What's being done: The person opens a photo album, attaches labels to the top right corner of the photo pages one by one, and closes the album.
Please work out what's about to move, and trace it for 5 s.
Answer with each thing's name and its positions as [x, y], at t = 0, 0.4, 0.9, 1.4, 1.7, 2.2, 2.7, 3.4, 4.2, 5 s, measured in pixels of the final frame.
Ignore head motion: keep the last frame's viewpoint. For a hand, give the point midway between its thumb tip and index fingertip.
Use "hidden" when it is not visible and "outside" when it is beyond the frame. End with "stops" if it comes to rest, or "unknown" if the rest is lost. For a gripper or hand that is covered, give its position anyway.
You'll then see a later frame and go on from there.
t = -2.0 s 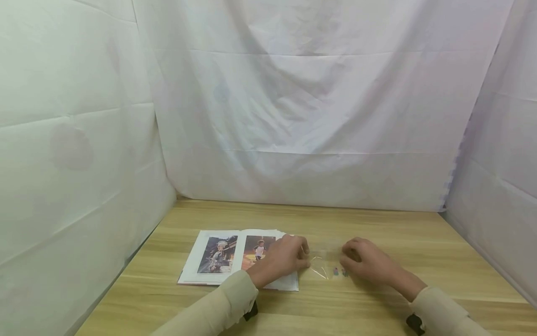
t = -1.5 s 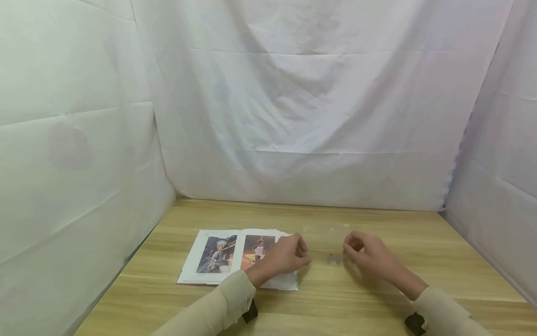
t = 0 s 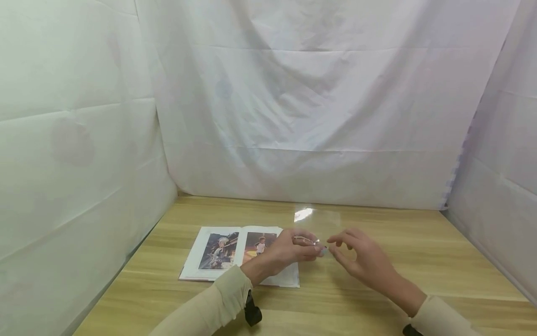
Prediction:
clear plastic sticker sheet: [317, 230] [315, 231] [311, 232] [312, 233] [312, 230] [310, 232] [309, 231] [308, 230] [313, 238] [325, 253]
small purple label sticker: [320, 251] hidden hidden hidden hidden hidden hidden [322, 247] [330, 248] [341, 245]
right hand: [332, 250] [327, 255] [327, 256] [329, 257] [328, 252] [327, 256] [327, 253] [328, 253] [334, 251] [345, 249]

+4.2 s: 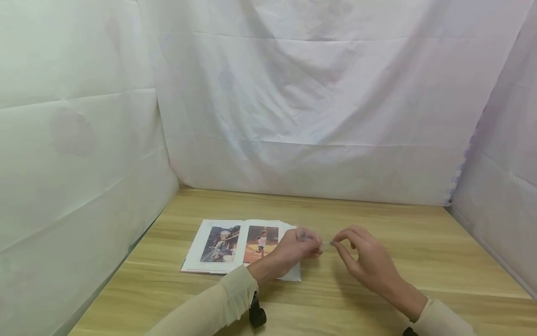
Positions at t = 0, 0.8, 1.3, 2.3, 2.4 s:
clear plastic sticker sheet: [315, 233] [327, 248] [329, 258] [336, 262] [336, 262]
small purple label sticker: [332, 244] [343, 241] [344, 243] [338, 242] [335, 239]
small purple label sticker: hidden [344, 259] [343, 270] [350, 273] [350, 273]
left hand: [322, 244] [327, 253] [320, 248] [324, 259] [321, 257]
right hand: [336, 247] [348, 245] [346, 248] [342, 247] [339, 244]

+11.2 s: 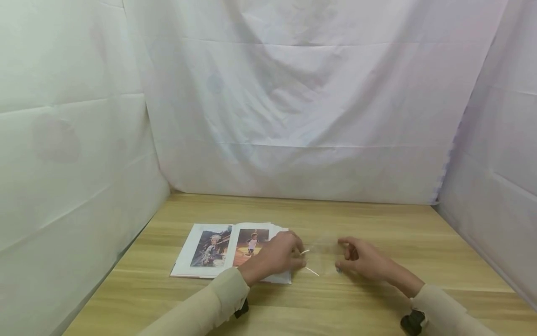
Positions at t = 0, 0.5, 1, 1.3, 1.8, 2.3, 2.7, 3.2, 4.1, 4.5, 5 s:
clear plastic sticker sheet: [321, 258] [319, 247] [326, 239] [324, 237] [317, 235] [315, 233] [313, 235] [314, 234] [312, 233] [307, 232] [312, 230]
small purple label sticker: [339, 271] [337, 266] [335, 257] [329, 256] [321, 255] [321, 253] hidden hidden hidden [322, 249] [327, 250]
left hand: [305, 262] [304, 250] [317, 247] [324, 251] [321, 251] [320, 248] [320, 248] [322, 249] [320, 247] [319, 245] [313, 243]
right hand: [339, 255] [342, 261] [341, 250] [336, 252] [331, 252] [326, 257] [325, 258] [326, 256] [325, 256] [327, 255] [332, 255]

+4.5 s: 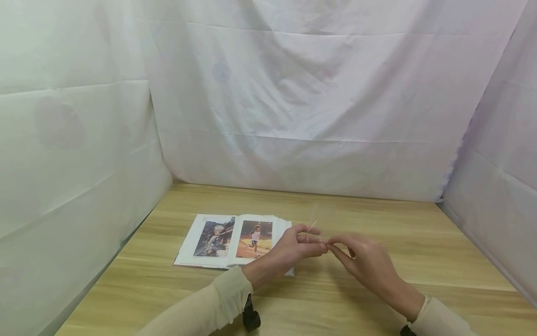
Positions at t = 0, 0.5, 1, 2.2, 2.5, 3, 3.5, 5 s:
clear plastic sticker sheet: [312, 227] [318, 225] [315, 227] [315, 237] [311, 234] [313, 235] [311, 239] [330, 255]
small purple label sticker: [327, 245] [332, 245] [337, 245] [340, 240] [339, 246] [339, 254] [348, 248] [346, 242]
left hand: [324, 240] [317, 238] [311, 235] [316, 246] [311, 243] [315, 240] [307, 240] [317, 247]
right hand: [331, 251] [336, 250] [343, 250] [346, 245] [344, 253] [342, 259] [352, 253] [348, 245]

